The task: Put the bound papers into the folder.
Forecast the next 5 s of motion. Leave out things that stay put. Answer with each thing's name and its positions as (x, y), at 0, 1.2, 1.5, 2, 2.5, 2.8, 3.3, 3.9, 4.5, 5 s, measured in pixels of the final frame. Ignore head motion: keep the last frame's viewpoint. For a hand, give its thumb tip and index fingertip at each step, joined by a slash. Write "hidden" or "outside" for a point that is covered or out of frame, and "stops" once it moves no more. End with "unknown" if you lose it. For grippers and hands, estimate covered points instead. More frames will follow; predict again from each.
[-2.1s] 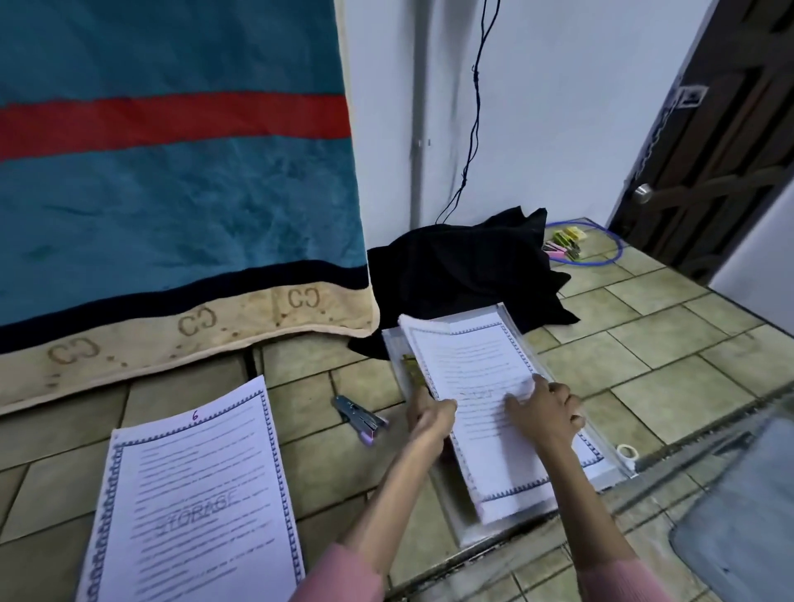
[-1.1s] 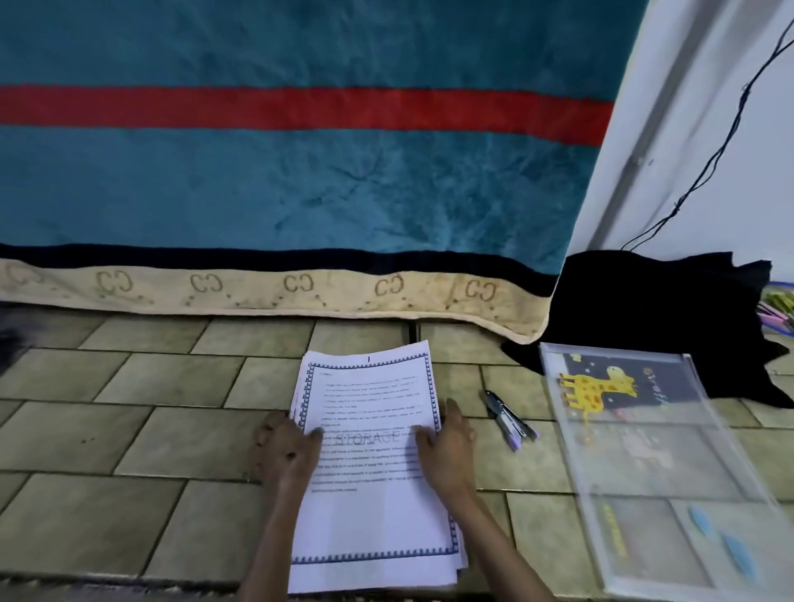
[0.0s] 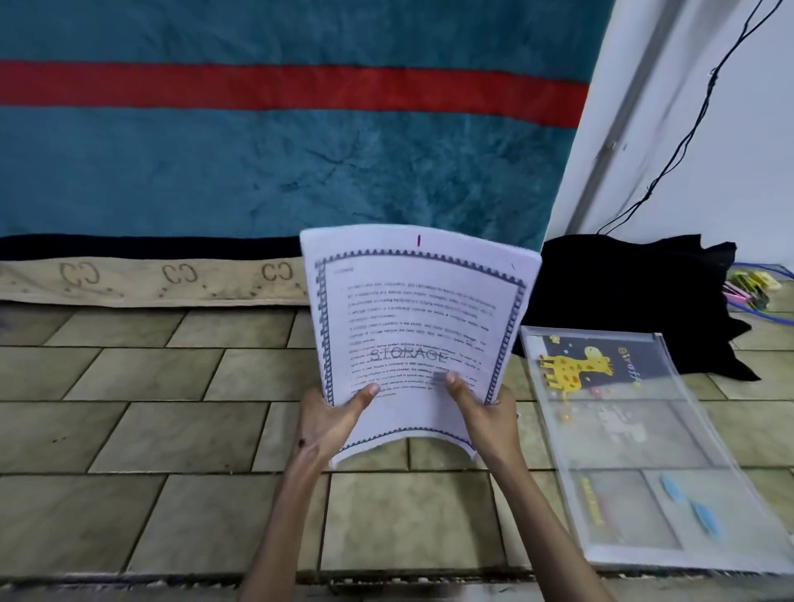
bound white papers marked 1: (412, 344) (412, 430) (412, 430) (412, 430) (412, 430) (412, 430) (412, 430) (422, 429) (425, 429) (579, 425)
clear zip folder with giraffe print: (635, 437) (641, 440) (629, 438) (320, 427) (302, 432) (306, 432) (308, 426) (306, 428) (302, 435) (336, 428)
left hand: (378, 384)/(368, 382) (584, 417)/(551, 418) (557, 401)/(565, 399) (259, 398)/(256, 393) (395, 417)/(386, 405) (407, 416)/(392, 420) (369, 412)/(366, 418) (373, 420)/(375, 419) (381, 415)/(375, 400) (405, 422)/(417, 417)
right hand: (447, 371)/(448, 361) (668, 450)/(699, 446) (705, 417)/(736, 434) (418, 394)/(406, 391) (405, 394)/(389, 397) (420, 387)/(393, 394) (401, 407)/(399, 397) (474, 421)/(472, 426) (459, 428)/(461, 419) (614, 425)/(611, 421)

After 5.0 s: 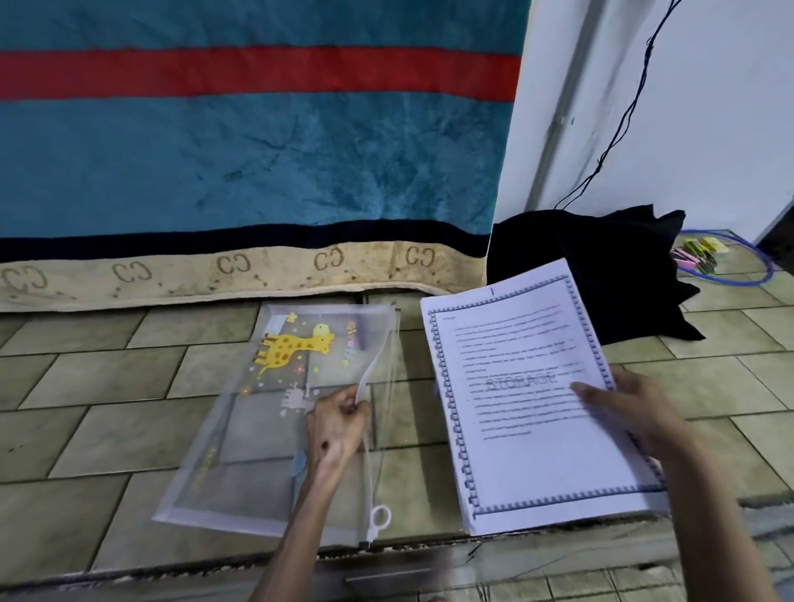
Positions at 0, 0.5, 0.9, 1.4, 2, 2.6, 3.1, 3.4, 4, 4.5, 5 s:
bound white papers marked 1: (531, 391) (483, 425) (454, 398) (436, 397) (384, 418) (383, 431) (389, 321) (402, 362) (406, 353) (402, 340) (423, 351)
clear zip folder with giraffe print: (295, 412) (282, 414) (277, 418) (274, 415) (327, 427) (383, 431) (396, 318) (402, 356) (406, 349) (405, 341) (423, 348)
left hand: (367, 402)/(378, 397) (364, 393)/(361, 375) (356, 401)/(375, 374) (346, 418)/(372, 400) (415, 411)/(422, 395) (277, 360)/(277, 390) (284, 304)/(262, 277) (305, 332)/(298, 332) (311, 267)/(248, 229) (572, 264)/(563, 253) (339, 252)/(331, 253)
right hand: (560, 387)/(563, 385) (514, 402)/(506, 394) (486, 399)/(484, 395) (475, 414)/(475, 407) (442, 402)/(426, 406) (422, 419)/(414, 409) (428, 286)/(455, 267) (402, 312)/(392, 275) (583, 275)/(561, 281) (574, 272)/(553, 273) (602, 269)/(577, 271)

